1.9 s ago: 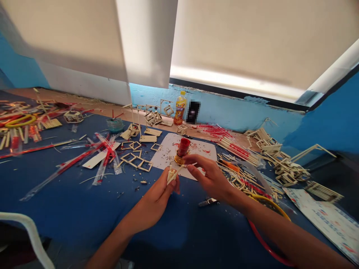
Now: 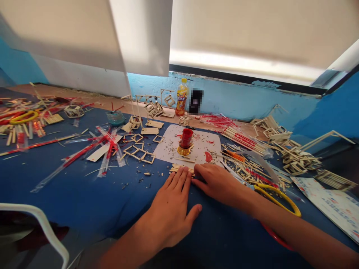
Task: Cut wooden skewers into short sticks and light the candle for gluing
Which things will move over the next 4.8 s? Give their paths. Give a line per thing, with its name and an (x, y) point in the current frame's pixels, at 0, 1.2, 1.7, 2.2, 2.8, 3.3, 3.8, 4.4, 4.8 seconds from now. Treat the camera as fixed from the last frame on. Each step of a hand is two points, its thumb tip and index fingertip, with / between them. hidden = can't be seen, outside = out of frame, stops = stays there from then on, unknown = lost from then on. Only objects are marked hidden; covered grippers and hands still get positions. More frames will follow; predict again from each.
bunch of short wooden sticks: (182, 170) (191, 172) stops
left hand: (201, 203)/(191, 172) (201, 188)/(191, 164) (197, 190)/(189, 166) (198, 190)/(189, 166) (198, 191)/(189, 166) (191, 188)/(190, 167) stops
right hand: (193, 179)/(197, 178) (196, 166)/(189, 163) unknown

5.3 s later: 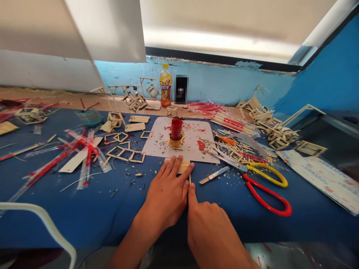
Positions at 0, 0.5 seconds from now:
long wooden skewer: (190, 180) (191, 204)
right hand: (198, 215)/(189, 188) (269, 184)/(263, 175)

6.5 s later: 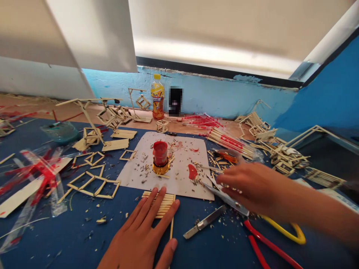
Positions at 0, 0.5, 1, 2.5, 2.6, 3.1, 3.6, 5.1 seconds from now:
short wooden stick: hidden hidden hidden (187, 201) (188, 208) (178, 195) (180, 195) (181, 202)
right hand: (225, 186)/(221, 190) (172, 125)/(172, 121) (173, 119)/(174, 119) (192, 203)/(184, 210) (194, 210)/(182, 214) (185, 210)/(181, 220) (189, 194)/(184, 199) (192, 200)/(184, 204)

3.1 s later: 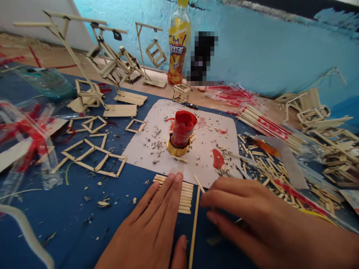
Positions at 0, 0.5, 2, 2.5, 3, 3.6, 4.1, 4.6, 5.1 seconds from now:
short wooden stick: (201, 187) (202, 185) (204, 196) (203, 198) (203, 199) (204, 201) (203, 203) (202, 210) (231, 214)
left hand: (176, 229)/(186, 186) (177, 230)/(189, 186) (177, 230)/(189, 189) (177, 232)/(188, 191) (179, 232)/(188, 191) (180, 232)/(189, 190) (180, 231)/(187, 189) (179, 230)/(187, 190) (182, 233)/(191, 192)
right hand: (213, 212)/(205, 221) (215, 187)/(207, 192) (221, 197)/(209, 201) (219, 199)/(207, 202) (220, 202)/(208, 207) (219, 202)/(208, 207) (219, 204)/(208, 210) (219, 210)/(208, 217) (249, 214)/(245, 221)

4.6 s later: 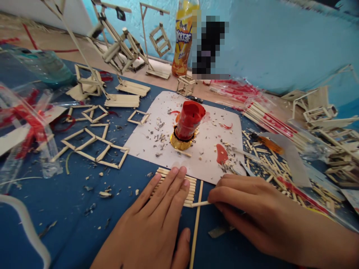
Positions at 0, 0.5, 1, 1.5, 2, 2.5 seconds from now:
short wooden stick: (204, 203) (235, 208) hidden hidden hidden hidden
left hand: (180, 223)/(190, 184) (184, 225)/(194, 186) (188, 227)/(194, 187) stops
right hand: (222, 204)/(211, 211) (254, 209)/(250, 216) (267, 129)/(263, 130) (335, 161)/(314, 177) outside outside

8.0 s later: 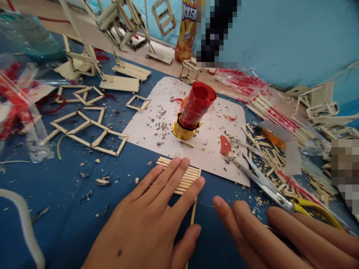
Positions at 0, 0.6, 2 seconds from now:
bunch of short wooden sticks: (185, 178) (184, 180) (172, 182)
long wooden skewer: (193, 217) (193, 217) (199, 198)
left hand: (191, 220)/(200, 180) (197, 221)/(205, 174) (189, 225)/(184, 229)

